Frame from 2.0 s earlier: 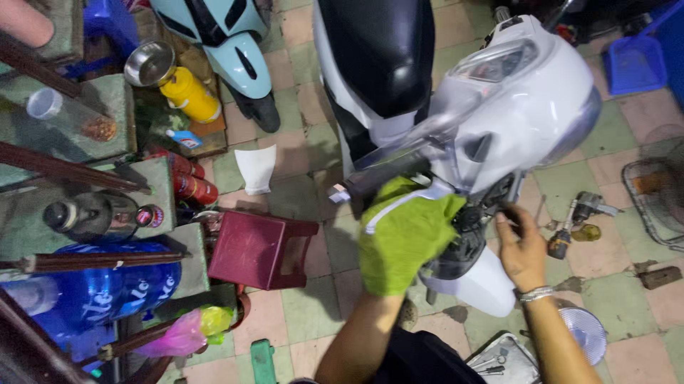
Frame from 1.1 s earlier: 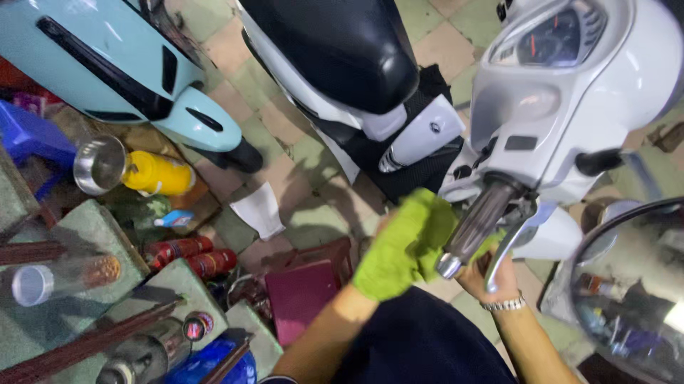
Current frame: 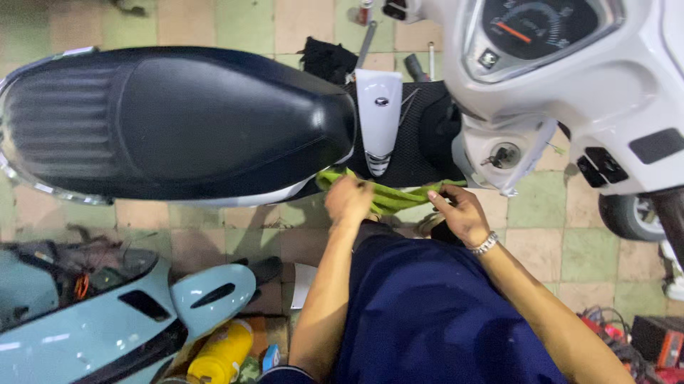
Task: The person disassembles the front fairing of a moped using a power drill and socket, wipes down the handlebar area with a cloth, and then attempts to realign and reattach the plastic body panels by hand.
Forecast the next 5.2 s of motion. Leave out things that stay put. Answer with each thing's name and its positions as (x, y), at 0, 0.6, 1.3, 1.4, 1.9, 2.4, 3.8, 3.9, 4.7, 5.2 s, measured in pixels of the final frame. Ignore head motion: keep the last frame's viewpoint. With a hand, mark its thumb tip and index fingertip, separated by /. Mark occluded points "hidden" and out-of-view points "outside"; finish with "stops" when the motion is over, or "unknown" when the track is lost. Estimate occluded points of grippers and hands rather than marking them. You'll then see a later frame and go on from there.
green cloth: (393, 196) (429, 196) (418, 158) (417, 159) (415, 163) (433, 156) hidden hidden hidden hidden
left hand: (370, 184)/(358, 186) (430, 159)/(432, 155) (433, 116)/(433, 118) (434, 114)/(432, 115) (432, 113)/(425, 112) (427, 164)/(420, 169) outside outside outside outside
right hand: (429, 192)/(428, 193) (427, 179)/(428, 172) (438, 138)/(433, 134) (439, 137)/(434, 132) (433, 152)/(428, 149) (439, 186)/(438, 185) outside outside outside outside

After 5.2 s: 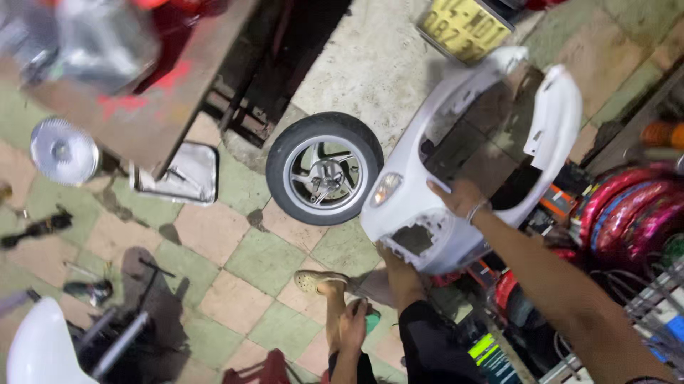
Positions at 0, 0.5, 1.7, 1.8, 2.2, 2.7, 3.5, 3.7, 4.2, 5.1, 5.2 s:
white plastic front fairing: (449, 176) (419, 251) outside outside outside outside outside outside outside outside outside
left hand: (364, 307)/(365, 304) (299, 345)/(304, 340) outside outside outside outside outside outside outside outside outside
right hand: (431, 186)/(456, 201) (374, 225)/(418, 237) outside outside outside outside outside outside outside outside outside

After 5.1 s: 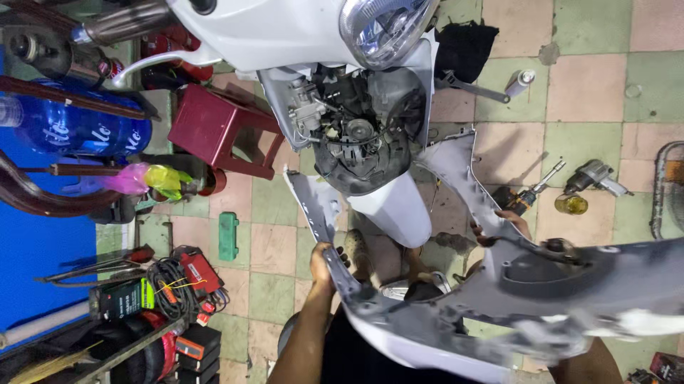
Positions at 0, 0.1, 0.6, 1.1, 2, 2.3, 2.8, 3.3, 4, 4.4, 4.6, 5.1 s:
white plastic front fairing: (460, 304) (442, 300) (395, 248) (362, 171) (359, 190) (369, 250) (378, 236) (379, 234) (373, 232) (371, 229) (369, 229) (360, 225)
left hand: (324, 247)/(331, 248) (314, 236)/(325, 239) (317, 212)/(331, 217) (307, 179)/(320, 178) (290, 186)/(300, 187) (314, 218)/(318, 220) (341, 208)/(338, 219) (340, 218)/(343, 221) (324, 182)/(323, 189) (330, 182)/(331, 186) (328, 187)/(333, 186) (322, 194)/(326, 185)
right hand: (494, 212)/(474, 224) (481, 210)/(461, 219) (445, 176)/(431, 185) (432, 150)/(414, 153) (433, 171)/(422, 179) (432, 227)/(423, 219) (437, 203)/(423, 197) (417, 196)/(413, 197) (409, 185)/(406, 193) (407, 188)/(403, 194) (403, 191)/(401, 197) (372, 206)/(370, 208)

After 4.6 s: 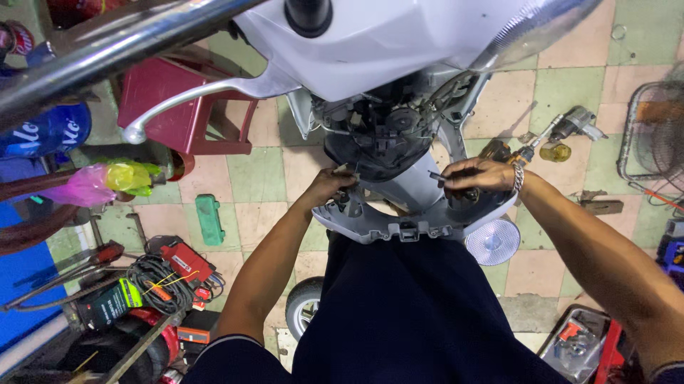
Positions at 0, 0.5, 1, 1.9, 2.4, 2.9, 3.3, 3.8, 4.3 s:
white plastic front fairing: (408, 224) (395, 219) (380, 221) (383, 215) (392, 217) (392, 216) (393, 213) (392, 211) (413, 199)
left hand: (352, 179)/(353, 175) (348, 188)/(344, 174) (346, 200)/(343, 198) (342, 197)/(334, 200) (353, 193)/(346, 185) (358, 186)/(353, 181) (360, 184)/(356, 178) (361, 179)/(357, 177) (392, 175)/(388, 168)
right hand: (449, 185)/(442, 188) (409, 200)/(403, 199) (365, 190)/(382, 211) (360, 169)/(371, 182) (364, 170)/(368, 179) (364, 171)/(365, 181) (363, 169)/(367, 186) (364, 171)/(368, 183) (446, 170)/(435, 174)

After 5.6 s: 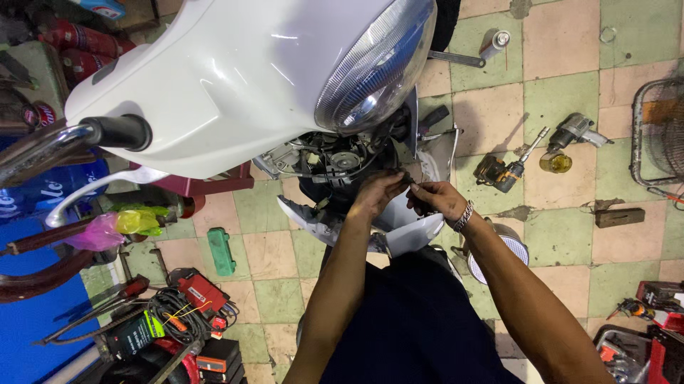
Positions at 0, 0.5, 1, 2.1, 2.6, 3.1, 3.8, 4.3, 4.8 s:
white plastic front fairing: (385, 229) (384, 232) (384, 236) (358, 245) (342, 208) (340, 181) (341, 180) (349, 182) (337, 157)
left hand: (399, 174)/(400, 172) (395, 179)/(397, 177) (400, 189)/(401, 189) (247, 221)/(260, 222) (243, 176)/(253, 172) (218, 145)/(232, 140) (225, 137)/(241, 135) (223, 140)/(237, 148) (255, 153)/(268, 158)
right hand: (413, 187)/(409, 199) (406, 192)/(405, 203) (406, 197)/(405, 209) (452, 186)/(445, 195) (422, 138)/(425, 140) (423, 112)/(412, 131) (442, 98)/(431, 108) (396, 171)/(420, 150) (303, 202)/(322, 183)

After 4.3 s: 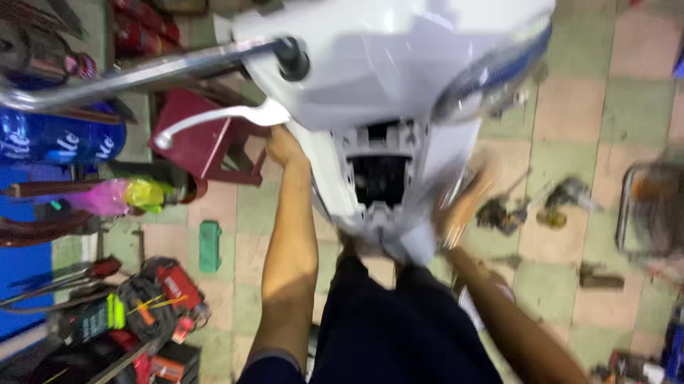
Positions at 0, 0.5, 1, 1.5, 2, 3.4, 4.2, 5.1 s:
white plastic front fairing: (379, 181) (382, 153) (407, 181) (390, 206) (393, 176) (379, 151) (377, 164) (386, 146)
left hand: (272, 115)/(279, 127) (295, 136)/(303, 145) (349, 177)/(362, 182) (317, 177)/(329, 178) (312, 159)/(317, 162) (317, 147)/(325, 146) (300, 132)/(296, 118) (329, 130)/(279, 91)
right hand: (441, 173)/(462, 161) (337, 190)/(358, 176) (380, 199)/(393, 194) (377, 231)/(392, 214) (398, 199)/(409, 196) (351, 181)/(370, 173) (334, 183)/(362, 193) (410, 148)/(491, 110)

